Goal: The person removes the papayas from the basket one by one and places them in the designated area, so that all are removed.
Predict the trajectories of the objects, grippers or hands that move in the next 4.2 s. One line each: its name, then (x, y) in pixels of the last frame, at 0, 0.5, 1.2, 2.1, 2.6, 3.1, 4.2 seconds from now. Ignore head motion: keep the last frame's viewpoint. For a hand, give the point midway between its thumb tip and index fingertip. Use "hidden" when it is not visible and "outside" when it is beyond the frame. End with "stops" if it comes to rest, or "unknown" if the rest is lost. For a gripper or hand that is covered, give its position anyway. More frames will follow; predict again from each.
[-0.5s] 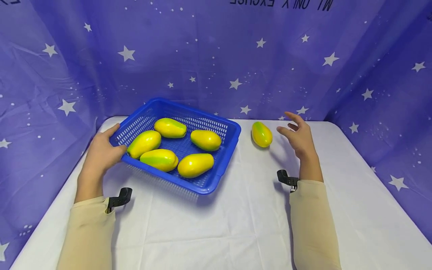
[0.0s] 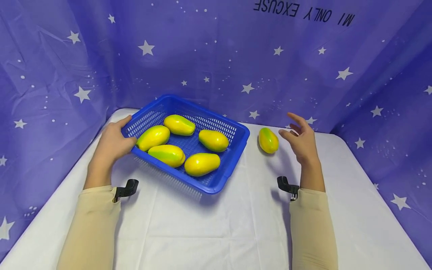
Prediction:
yellow-green papaya: (167, 155) (167, 155) (167, 155) (167, 155) (167, 155) (166, 155) (167, 145)
right hand: (284, 122) (263, 116) (218, 97) (157, 121) (157, 149) (158, 158) (161, 146)

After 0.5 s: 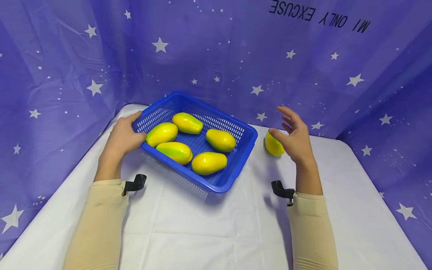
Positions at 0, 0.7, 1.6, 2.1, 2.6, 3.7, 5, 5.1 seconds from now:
yellow-green papaya: (174, 152) (174, 152) (174, 152) (174, 152) (174, 152) (175, 143) (191, 115) (197, 112)
right hand: (273, 118) (232, 98) (170, 119) (167, 146) (167, 155) (172, 144) (194, 118) (200, 114)

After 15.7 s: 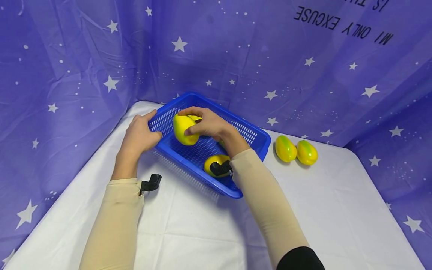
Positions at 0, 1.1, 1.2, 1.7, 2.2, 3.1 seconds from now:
yellow-green papaya: (186, 129) (211, 108) (217, 108) (250, 109) (276, 119) (312, 135)
right hand: (180, 124) (211, 101) (218, 101) (254, 101) (282, 112) (320, 129)

